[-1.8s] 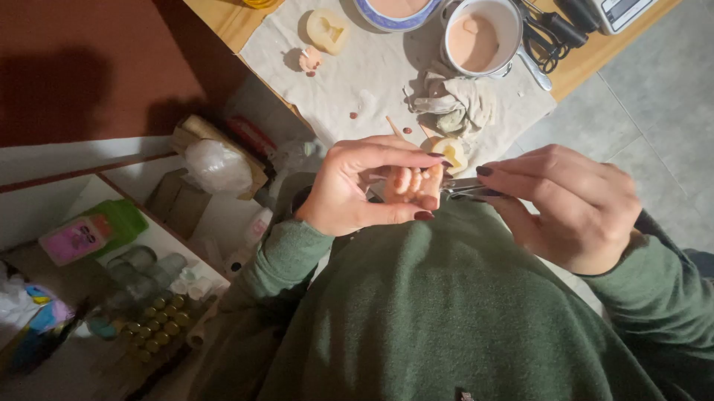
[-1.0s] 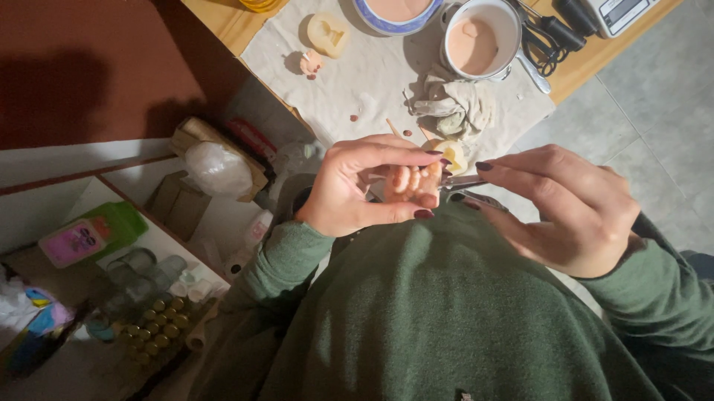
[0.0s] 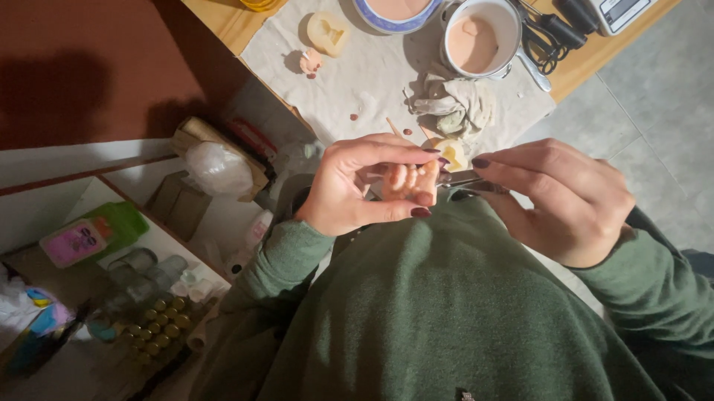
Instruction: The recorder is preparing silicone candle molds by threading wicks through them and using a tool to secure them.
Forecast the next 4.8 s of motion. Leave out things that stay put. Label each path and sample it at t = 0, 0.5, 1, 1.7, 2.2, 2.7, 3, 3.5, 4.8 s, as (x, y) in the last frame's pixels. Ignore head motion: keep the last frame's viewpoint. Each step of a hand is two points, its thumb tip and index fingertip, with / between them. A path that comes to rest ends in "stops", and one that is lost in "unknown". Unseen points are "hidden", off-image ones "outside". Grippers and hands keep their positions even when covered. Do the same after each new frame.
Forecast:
peach figurine candle: (411, 183) (408, 185) (339, 119) (308, 80) stops
metal nail clipper: (464, 180) (473, 174) (495, 152) (485, 137) (527, 106) (526, 99) (528, 102) (528, 99) (465, 75)
left hand: (419, 214)/(429, 160) (399, 215)/(420, 165) (342, 132)/(346, 109) (470, 140)/(478, 111) (487, 112)/(492, 105) (502, 110)/(504, 105) (507, 106)/(512, 102) (503, 108)/(504, 105) (429, 112)/(446, 116)
right hand: (479, 180)/(487, 164) (489, 181)/(506, 159) (488, 159)/(507, 150) (493, 145)/(512, 127) (538, 117)/(556, 91) (538, 111)/(554, 83) (544, 114)/(556, 82) (540, 110)/(564, 83) (482, 78)/(483, 71)

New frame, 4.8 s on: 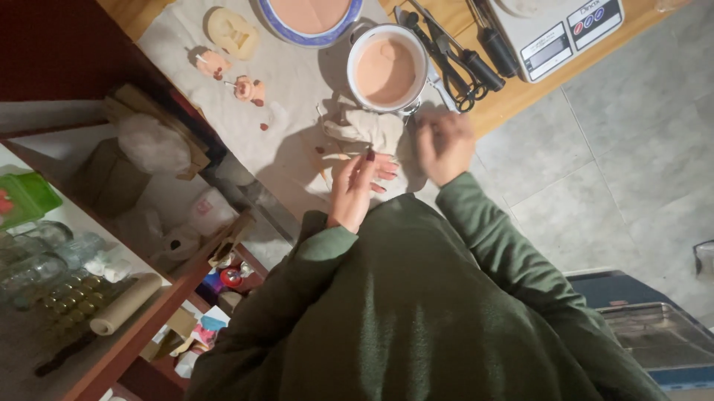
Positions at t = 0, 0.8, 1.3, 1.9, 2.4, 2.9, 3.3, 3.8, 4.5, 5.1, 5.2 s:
metal nail clipper: (411, 116) (417, 130) stops
pale yellow silicone mold: (353, 186) (353, 186) (353, 186) (340, 206) (315, 234) (278, 193) (242, 188) (254, 180) (260, 181) (301, 227) (303, 248)
flat wax-coated wooden stick: hidden hidden (325, 167) (325, 167) (325, 167) (325, 167) (310, 118) (409, 78) stops
stained crumpled rag: (366, 130) (366, 130) (366, 130) (366, 130) (366, 130) (366, 130) (366, 130) (366, 130) (382, 141) (346, 154) (346, 154)
left hand: (369, 156)/(386, 158) (359, 169)/(363, 164) (302, 183)/(297, 170) (304, 207)/(313, 198) (292, 245)/(302, 212) (280, 208)/(273, 187) (234, 197)/(232, 182) (249, 190)/(249, 176) (251, 189)/(253, 175) (287, 242)/(281, 208) (282, 263)/(279, 226)
right hand: (424, 125)/(425, 119) (449, 128)/(444, 120) (424, 149)/(427, 150) (352, 215)/(362, 209) (346, 237)/(349, 233) (345, 186)/(348, 177) (322, 136)/(330, 135) (422, 120)/(425, 118) (394, 168)/(407, 165) (322, 248)/(315, 205) (329, 259)/(320, 214)

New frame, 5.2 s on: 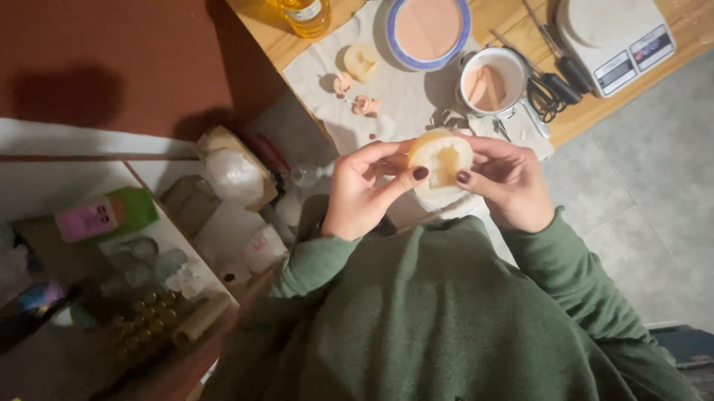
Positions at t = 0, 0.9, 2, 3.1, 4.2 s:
pale yellow silicone mold: (441, 163) (513, 145) (468, 146) (403, 81) (411, 92)
pale yellow silicone mold: (361, 62) (361, 62) (361, 62) (361, 62) (442, 118)
left hand: (422, 173)/(417, 146) (456, 189)/(450, 131) (444, 136)/(441, 121) (359, 133)/(368, 135) (423, 142)/(422, 112)
right hand: (461, 177)/(454, 137) (526, 171)/(552, 131) (502, 144)/(491, 127) (410, 82)/(417, 75) (476, 118)/(468, 100)

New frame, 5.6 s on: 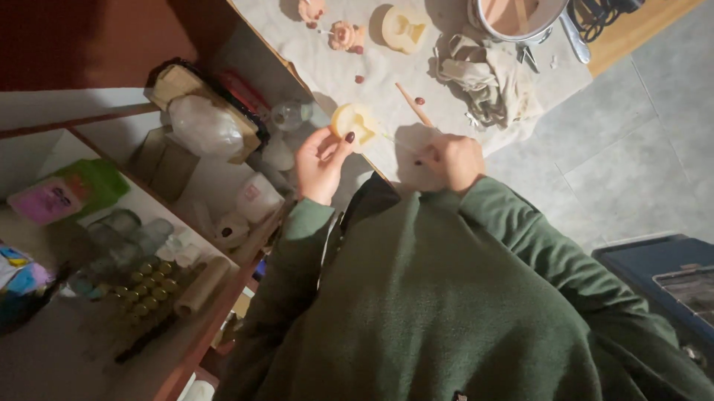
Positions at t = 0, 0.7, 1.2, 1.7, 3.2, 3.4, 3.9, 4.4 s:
peach figurine candle: (311, 9) (311, 9) (311, 9) (311, 9) (311, 9) (326, 10) (321, 12) outside
pale yellow silicone mold: (355, 126) (388, 130) (407, 138) stops
thin wick needle: (399, 144) (447, 101) (449, 104) (449, 104) hidden hidden hidden hidden
left hand: (349, 138)/(345, 126) (382, 139)/(376, 132) (405, 147)/(393, 144) (368, 118)/(362, 113) (326, 50)/(322, 38) (316, 33)/(307, 11) (331, 28)/outside outside
right hand: (423, 160)/(428, 151) (470, 131)/(477, 118) (487, 115)/(484, 107) (478, 128)/(473, 120) (433, 103)/(431, 100) (434, 102)/(432, 98) (381, 32)/(380, 27) (392, 78)/(390, 72)

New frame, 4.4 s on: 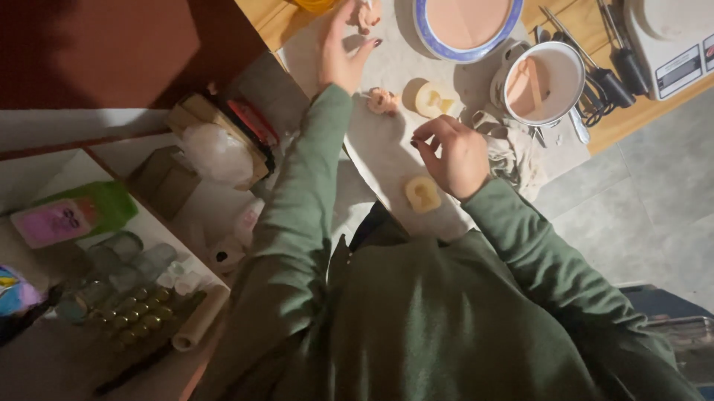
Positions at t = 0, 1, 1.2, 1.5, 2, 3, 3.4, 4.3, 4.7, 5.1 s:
peach figurine candle: (383, 101) (358, 111) (333, 43) (343, 24) (332, 12) (339, 23) (334, 20) (336, 21) (342, 40) (348, 31)
left hand: (374, 39)/(351, 1) (369, 121)/(363, 102) (346, 45)/(329, 32) (348, 33)/(332, 12) (344, 79)/(328, 64) (350, 39)/(329, 6) (346, 31)/(340, 19) (340, 35)/(326, 14) (349, 36)/(336, 21) (337, 43)/(326, 34)
right hand: (421, 143)/(420, 139) (405, 119)/(411, 110) (418, 118)/(426, 111) (423, 126)/(430, 119) (416, 129)/(423, 122) (416, 129)/(424, 125) (417, 138)/(417, 132) (417, 147)/(417, 142) stops

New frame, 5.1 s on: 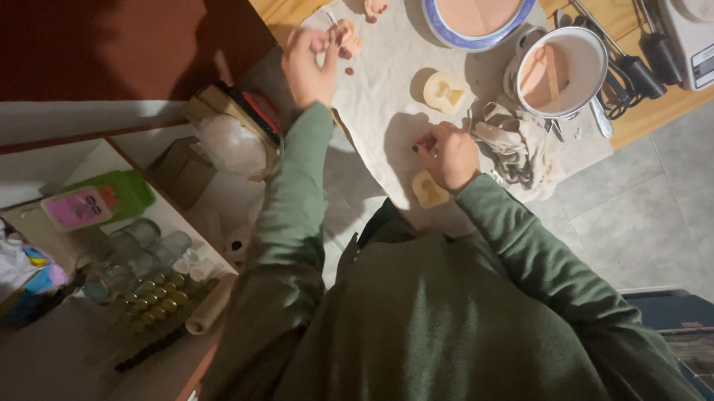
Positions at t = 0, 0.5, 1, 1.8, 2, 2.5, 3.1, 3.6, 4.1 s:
pale yellow silicone mold: (430, 189) (430, 189) (430, 189) (430, 189) (430, 189) (448, 131) hidden hidden hidden
left hand: (339, 45)/(328, 36) (352, 81)/(348, 71) (356, 84)/(345, 86) (415, 210)/(416, 174) (435, 222)/(426, 170) (458, 148)/(449, 103) outside outside outside
right hand: (422, 149)/(422, 144) (392, 48)/(394, 48) (416, 106)/(418, 84) (529, 240)/(521, 230) (515, 243)/(511, 231) (598, 183)/(595, 168) outside unknown

